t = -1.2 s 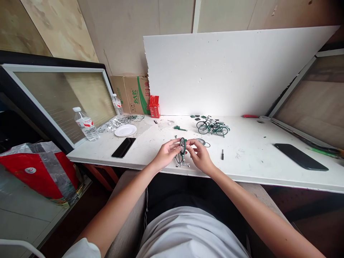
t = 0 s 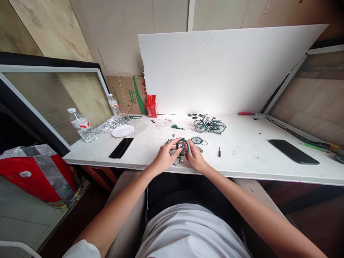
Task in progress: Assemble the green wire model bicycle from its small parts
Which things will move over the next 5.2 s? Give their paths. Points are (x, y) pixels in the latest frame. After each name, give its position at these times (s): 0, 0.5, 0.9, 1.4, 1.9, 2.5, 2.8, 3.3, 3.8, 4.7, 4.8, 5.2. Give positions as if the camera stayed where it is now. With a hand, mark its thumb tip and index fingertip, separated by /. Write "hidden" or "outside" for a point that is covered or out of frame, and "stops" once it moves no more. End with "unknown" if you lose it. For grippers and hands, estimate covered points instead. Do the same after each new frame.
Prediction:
left hand: (182, 149)/(182, 138) (182, 149)/(182, 137) (180, 146)/(180, 136) (182, 150)/(180, 134) (178, 145)/(174, 132) (179, 147)/(181, 137) (180, 149)/(180, 138) (179, 148)/(181, 137) (178, 147)/(180, 137) stops

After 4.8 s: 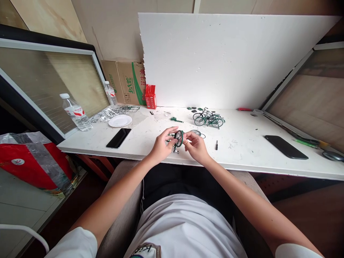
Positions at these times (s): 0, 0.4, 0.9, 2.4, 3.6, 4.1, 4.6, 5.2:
green model bicycle frame with wheel: (178, 140) (177, 139) (176, 138) (159, 126) (160, 134) stops
left hand: (179, 139)/(178, 128) (178, 138)/(177, 128) (178, 137)/(176, 128) (161, 121)/(160, 119) (160, 127)/(159, 129) (164, 132)/(162, 129) stops

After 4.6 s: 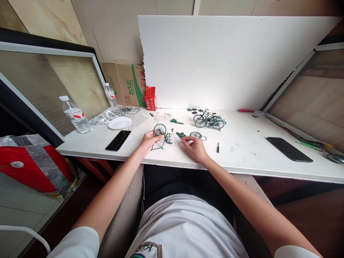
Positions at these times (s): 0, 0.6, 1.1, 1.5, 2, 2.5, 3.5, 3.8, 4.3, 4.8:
right hand: (182, 140)/(182, 141) (182, 140)/(184, 136) (183, 141)/(182, 138) (181, 140)/(177, 139) (172, 137)/(172, 139) (175, 129)/(171, 129) (176, 128)/(177, 125) stops

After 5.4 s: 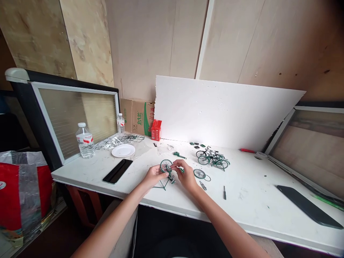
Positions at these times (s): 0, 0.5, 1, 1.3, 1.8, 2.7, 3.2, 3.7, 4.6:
left hand: (171, 174)/(170, 167) (169, 173)/(168, 169) (169, 174)/(166, 170) (169, 174)/(166, 170) (168, 174)/(166, 169) (167, 175)/(167, 170) (165, 168)/(167, 167) stops
right hand: (176, 167)/(174, 164) (171, 165)/(165, 161) (170, 168)/(161, 165) (168, 167)/(161, 166) (169, 168)/(162, 165) (169, 168)/(161, 166) (169, 166)/(162, 163) (172, 160)/(170, 157) (170, 161)/(170, 167)

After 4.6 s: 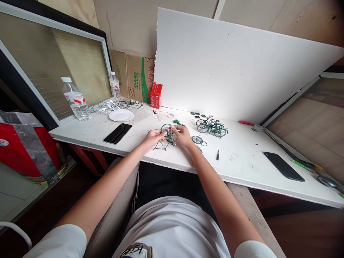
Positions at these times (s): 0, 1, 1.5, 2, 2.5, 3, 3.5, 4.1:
green model bicycle frame with wheel: (167, 136) (165, 135) (165, 135) (164, 129) (169, 131) stops
left hand: (169, 132)/(169, 132) (166, 130)/(166, 132) (166, 130)/(166, 132) (166, 126)/(165, 125) (170, 132)/(170, 125) (172, 132)/(171, 126) stops
right hand: (172, 125)/(171, 132) (175, 138)/(177, 140) (176, 133)/(176, 136) (179, 129)/(178, 129) (174, 129)/(172, 130) stops

